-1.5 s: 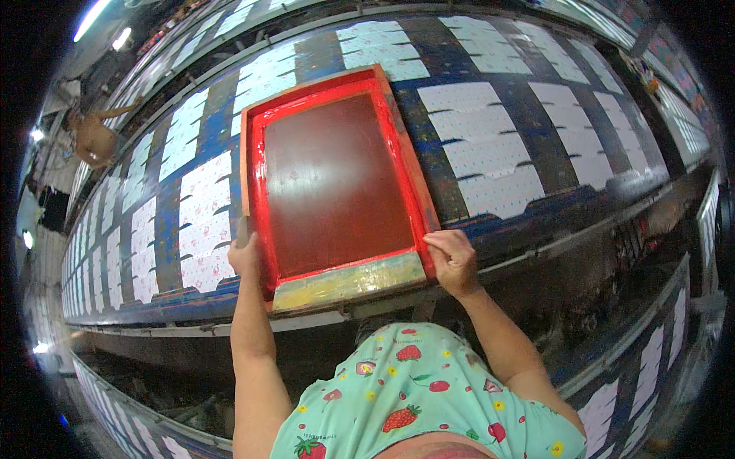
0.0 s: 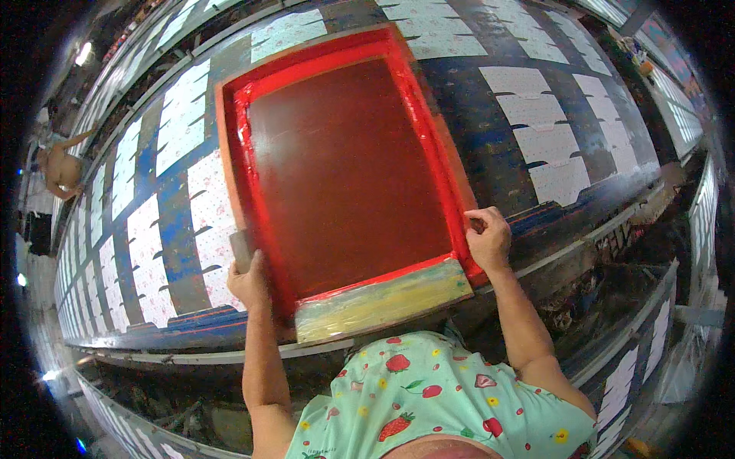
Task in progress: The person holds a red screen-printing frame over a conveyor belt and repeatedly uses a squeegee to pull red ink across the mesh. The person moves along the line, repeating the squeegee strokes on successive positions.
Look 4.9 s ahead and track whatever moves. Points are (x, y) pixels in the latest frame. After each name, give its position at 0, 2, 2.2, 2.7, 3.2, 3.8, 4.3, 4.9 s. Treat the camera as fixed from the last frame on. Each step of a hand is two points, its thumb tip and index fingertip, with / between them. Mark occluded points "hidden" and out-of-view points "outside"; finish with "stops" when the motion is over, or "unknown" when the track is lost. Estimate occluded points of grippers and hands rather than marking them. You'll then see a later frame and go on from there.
red screen-printing frame: (345, 178) (395, 185) (393, 173) (391, 159) (393, 158) (400, 176) (405, 181) (393, 172)
yellow wooden squeegee: (385, 303) (436, 287) (426, 238) (378, 95) (373, 66) (411, 164) (440, 268) (443, 282)
left hand: (257, 253)/(250, 254) (301, 200)/(290, 187) (296, 208)/(287, 192) (291, 218)/(280, 199) (288, 220)/(279, 199) (289, 207)/(281, 191) (298, 199)/(288, 187) (272, 217)/(269, 227)
right hand: (471, 228)/(468, 214) (451, 287)/(431, 275) (440, 240)/(416, 230) (379, 93)/(365, 93) (376, 68)/(365, 66) (419, 165)/(403, 160) (447, 273)/(433, 264) (490, 268)/(489, 250)

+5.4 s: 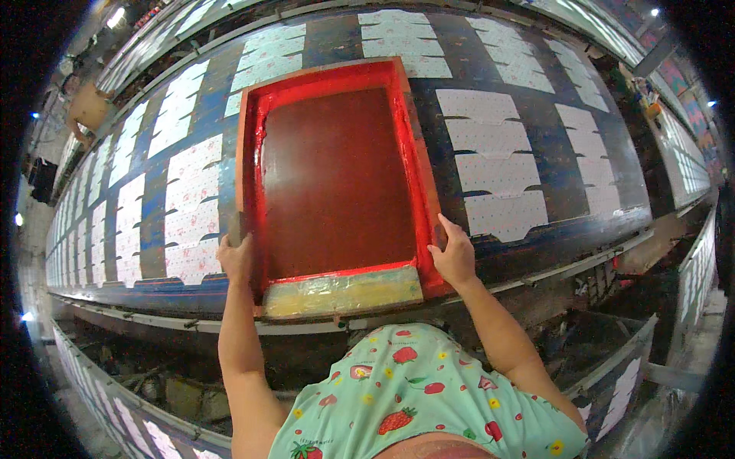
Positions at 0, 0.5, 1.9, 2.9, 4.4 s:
red screen-printing frame: (339, 186) (341, 181) (499, 161) (501, 166) (488, 157)
yellow wooden squeegee: (342, 293) (344, 297) (513, 265) (521, 244) (470, 77)
left hand: (248, 234)/(238, 232) (247, 236)/(240, 235) (421, 208)/(407, 209) (426, 197)/(408, 193) (413, 216)/(401, 211)
right hand: (429, 247)/(441, 215) (441, 242)/(442, 213) (564, 218)/(568, 200) (530, 248)/(515, 241) (476, 78)/(463, 71)

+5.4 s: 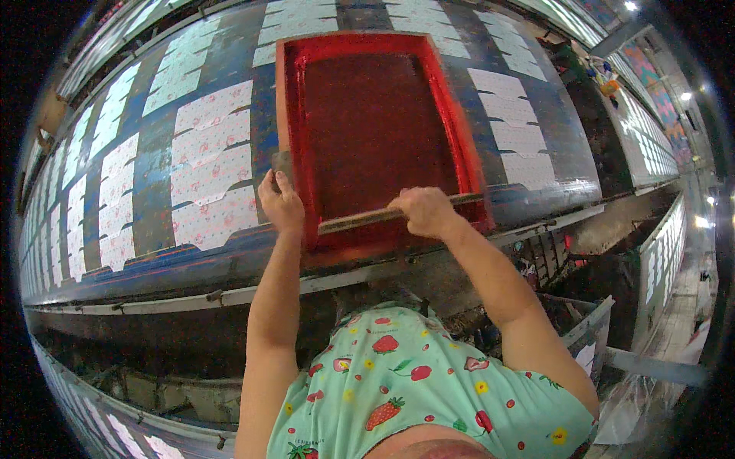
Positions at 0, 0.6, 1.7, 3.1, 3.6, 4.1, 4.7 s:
red screen-printing frame: (379, 135) (375, 137) (389, 133) (515, 129) (509, 132) (523, 129) (517, 127)
yellow wooden squeegee: (402, 212) (409, 232) (402, 242) (534, 213) (538, 208) (542, 198) (533, 175)
left hand: (280, 172)/(269, 171) (285, 176)/(265, 177) (276, 185)/(268, 190) (464, 160)/(453, 161) (466, 158)/(451, 161) (468, 151)/(453, 148) (464, 153)/(452, 151)
right hand: (410, 213)/(394, 207) (413, 267)/(405, 246) (477, 188)/(478, 166) (561, 180)/(563, 166) (553, 219)/(548, 208) (548, 201)/(538, 195) (540, 178)/(529, 168)

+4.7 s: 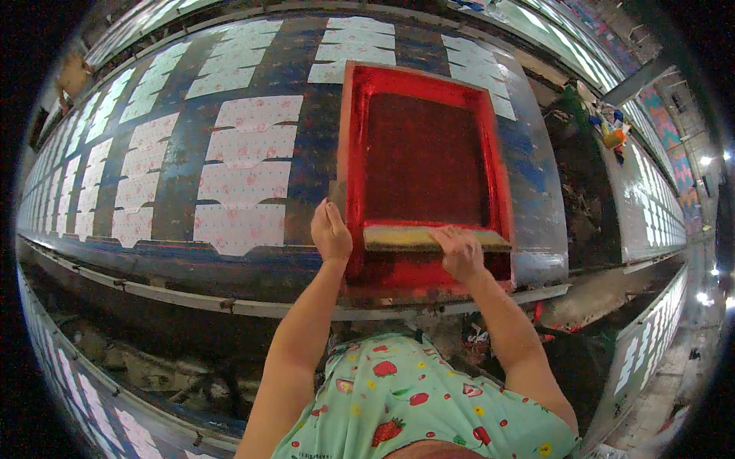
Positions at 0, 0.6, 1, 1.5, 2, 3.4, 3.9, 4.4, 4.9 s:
red screen-printing frame: (424, 174) (423, 175) (421, 171) (423, 180) (428, 183) (428, 182) (376, 161) (196, 207) (112, 260)
yellow wooden squeegee: (438, 240) (426, 108) (428, 91) (432, 146) (440, 254) (433, 277) (415, 268) (290, 287) (202, 302)
left hand: (329, 204)/(328, 199) (321, 211)/(320, 210) (320, 216)/(317, 217) (318, 209)/(321, 215) (329, 200)/(324, 197) (341, 204)/(324, 205) (286, 223)/(266, 222) (155, 303)/(144, 299) (117, 346)/(110, 347)
right hand: (448, 245)/(432, 230) (425, 106)/(419, 100) (431, 91)/(420, 83) (437, 147)/(425, 139) (445, 257)/(434, 247) (532, 243)/(521, 240) (515, 197)/(499, 190) (401, 148)/(383, 146) (246, 132)/(241, 135)

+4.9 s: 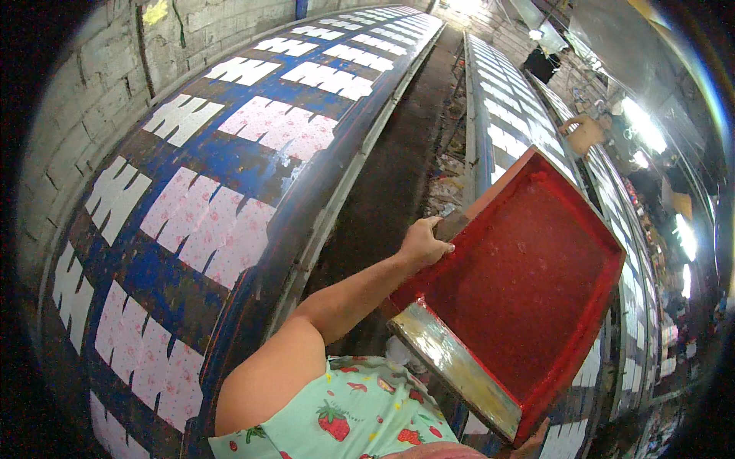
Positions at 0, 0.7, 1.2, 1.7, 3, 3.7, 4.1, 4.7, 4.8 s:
red screen-printing frame: (519, 289) (489, 170) (432, 97) (412, 71) (413, 48) (425, 36) (430, 37) (437, 35) (438, 34)
yellow wooden squeegee: (455, 369) (460, 231) (426, 143) (421, 106) (424, 67) (433, 52) (435, 49) (440, 44) (441, 44)
left hand: (451, 247)/(446, 225) (428, 145)/(425, 135) (363, 95)/(358, 89) (349, 72)/(343, 69) (369, 50)/(364, 48) (397, 34)/(392, 32) (403, 31)/(399, 32) (410, 29)/(407, 29) (412, 29)/(409, 29)
right hand: (550, 417)/(545, 406) (542, 271)/(532, 265) (499, 151)/(492, 152) (465, 97)/(459, 102) (450, 59)/(447, 62) (451, 47)/(448, 50) (454, 47)/(451, 49) (459, 45)/(457, 46) (460, 45)/(458, 46)

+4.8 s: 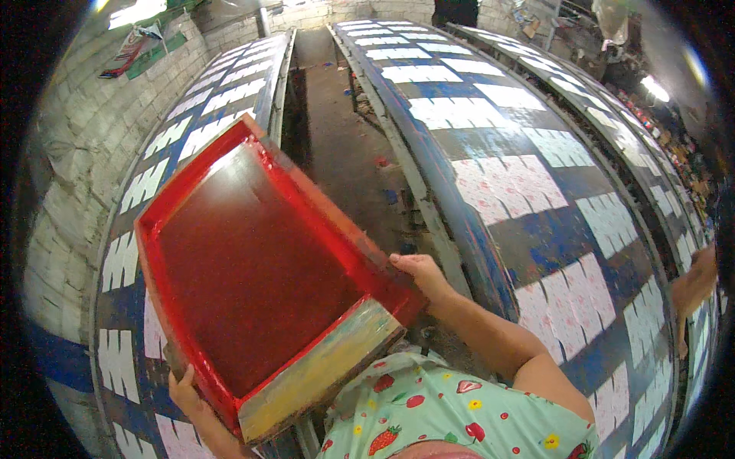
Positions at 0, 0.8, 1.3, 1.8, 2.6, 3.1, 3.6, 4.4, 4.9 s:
red screen-printing frame: (262, 275) (249, 141) (260, 101) (278, 69) (278, 46) (288, 40) (285, 37) (284, 28) (281, 28)
yellow wooden squeegee: (320, 369) (283, 182) (281, 125) (292, 87) (290, 53) (298, 50) (296, 44) (295, 32) (291, 31)
left hand: (188, 365)/(181, 357) (190, 220)/(182, 219) (204, 157)/(199, 156) (225, 101)/(219, 101) (256, 57)/(249, 60) (254, 56)/(248, 58) (257, 50)/(252, 53) (263, 39)/(259, 41) (263, 38)/(259, 39)
right hand: (391, 254)/(383, 269) (320, 113)/(319, 122) (317, 80)/(315, 88) (324, 57)/(322, 64) (308, 42)/(307, 46) (319, 32)/(317, 35) (314, 29)/(310, 33) (306, 21)/(304, 23) (299, 20)/(299, 21)

